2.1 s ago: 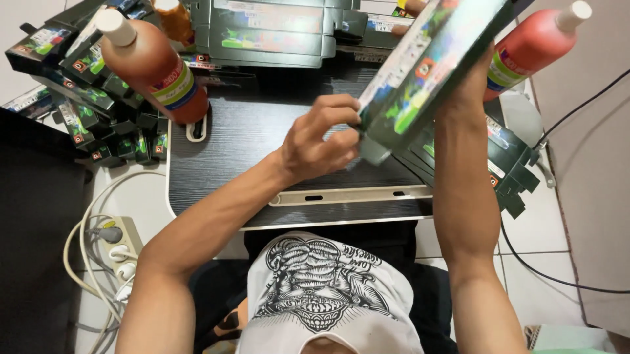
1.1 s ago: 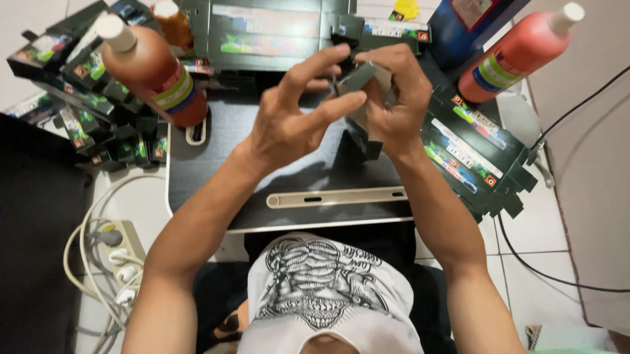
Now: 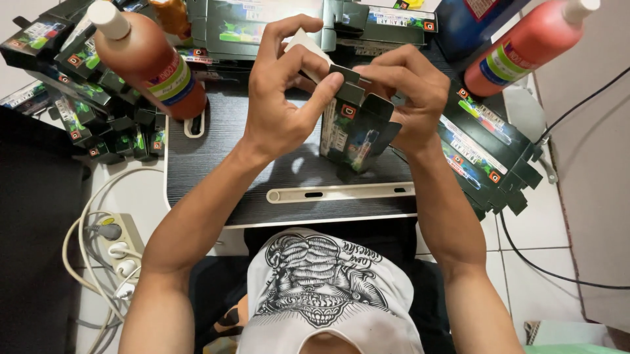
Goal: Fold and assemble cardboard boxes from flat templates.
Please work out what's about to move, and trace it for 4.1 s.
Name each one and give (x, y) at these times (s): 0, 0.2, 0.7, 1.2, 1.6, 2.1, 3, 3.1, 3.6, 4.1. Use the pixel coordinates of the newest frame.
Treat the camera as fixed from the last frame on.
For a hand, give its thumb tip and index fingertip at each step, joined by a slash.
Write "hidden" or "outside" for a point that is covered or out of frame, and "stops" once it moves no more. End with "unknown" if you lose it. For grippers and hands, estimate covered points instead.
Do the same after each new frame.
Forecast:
dark green printed cardboard box: (354, 118) (353, 116) (354, 109) (350, 101) (343, 101) (332, 95) (370, 78) (372, 64) (375, 70) (358, 50)
left hand: (338, 74)/(328, 82) (338, 76)/(327, 84) (338, 78)/(331, 82) (334, 75)/(328, 80) (338, 75)/(329, 73) (339, 78)/(293, 31) (353, 98)/(350, 79) (350, 96)/(345, 79) (357, 107)/(347, 84) (350, 97)/(338, 91)
right hand: (364, 73)/(358, 68) (367, 74)/(362, 72) (375, 77)/(371, 74) (380, 79)/(366, 82) (365, 84)/(360, 88) (361, 94)/(348, 105) (418, 119)/(399, 90) (387, 107)/(389, 103) (385, 106)/(385, 116) (373, 89)/(390, 89)

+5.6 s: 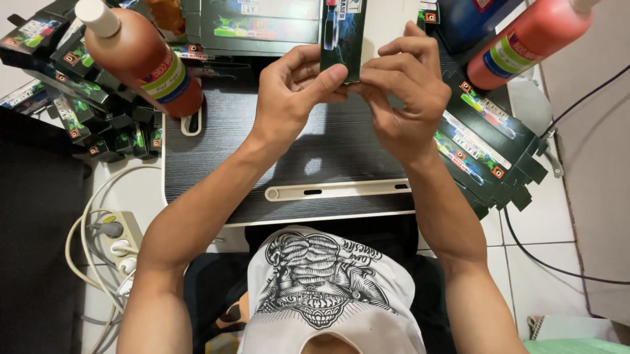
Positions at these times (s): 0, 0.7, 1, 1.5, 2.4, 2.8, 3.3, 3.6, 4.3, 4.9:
dark green printed cardboard box: (349, 39) (359, 39) (358, 24) (333, 51) (323, 110) (324, 109) (323, 110) (325, 108) (327, 105) (326, 101)
left hand: (341, 73)/(330, 54) (348, 76)/(346, 65) (340, 70)/(338, 47) (299, 38)/(278, 10) (274, 116)/(271, 94) (273, 116)/(271, 98) (268, 115)/(266, 91) (270, 115)/(273, 83) (273, 95)/(261, 110) (280, 97)/(266, 81)
right hand: (352, 74)/(357, 82) (375, 71)/(365, 92) (392, 62)/(420, 22) (383, 59)/(386, 58) (379, 103)/(370, 70) (379, 103)/(374, 54) (372, 104)/(381, 64) (375, 102)/(379, 57) (378, 93)/(391, 94) (376, 96)/(384, 86)

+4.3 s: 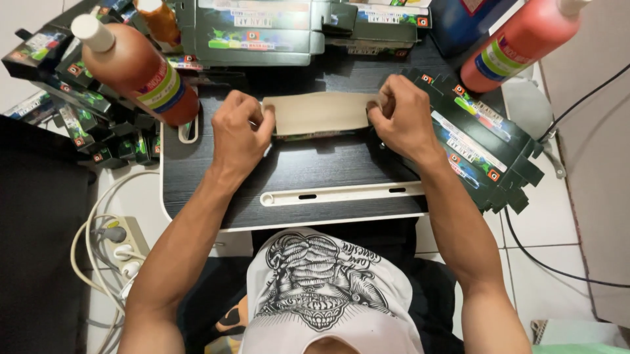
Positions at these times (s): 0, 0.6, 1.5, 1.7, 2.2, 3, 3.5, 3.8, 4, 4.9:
left hand: (268, 108)/(256, 122) (274, 110)/(260, 95) (278, 105)/(271, 97) (277, 111)/(276, 95) (285, 111)/(279, 95) (290, 124)/(282, 110) (291, 125)/(282, 111) (293, 138)/(283, 110) (283, 132)/(275, 110) (24, 62)/(22, 63)
right hand: (372, 104)/(385, 105) (369, 107)/(377, 98) (372, 90)/(374, 98) (368, 103)/(371, 96) (364, 107)/(367, 99) (361, 122)/(367, 108) (361, 128)/(378, 115) (363, 112)/(375, 108) (374, 92)/(381, 95) (363, 108)/(374, 109)

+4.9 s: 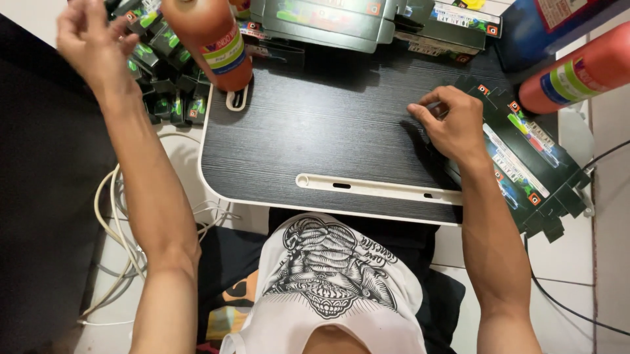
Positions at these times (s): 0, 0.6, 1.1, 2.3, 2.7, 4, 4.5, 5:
single flat box template, white inside: (517, 157) (517, 157) (517, 157) (514, 159) (505, 153) hidden (405, 132) (370, 127)
stack of flat dark green box templates: (513, 164) (513, 164) (513, 164) (511, 167) (506, 160) (542, 164) stops
left hand: outside/(89, 0) (410, 116)/(413, 101) (381, 124)/(383, 114) (382, 125)/(383, 120) (382, 126)/(382, 122) (396, 119)/(395, 100) (354, 92)/(358, 94) (396, 179)/(380, 153)
right hand: (410, 107)/(421, 110) (409, 112)/(417, 107) (444, 134)/(449, 109) (438, 161)/(473, 129) (460, 180)/(483, 141) unknown

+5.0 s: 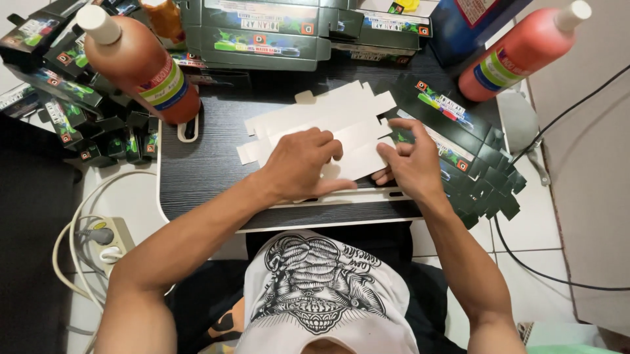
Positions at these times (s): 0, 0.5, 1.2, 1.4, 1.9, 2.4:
single flat box template, white inside: (320, 136) (307, 131) (293, 130) (293, 132) (285, 124) (286, 128)
left hand: (353, 181)/(334, 158) (343, 179)/(331, 162) (340, 173)/(327, 162) (339, 172)/(326, 163) (336, 167)/(323, 158) (330, 165)/(320, 165)
right hand: (381, 147)/(391, 123) (370, 143)/(381, 113) (381, 147)/(382, 123) (383, 148)/(388, 122) (341, 149)/(343, 154) (341, 154)/(349, 154)

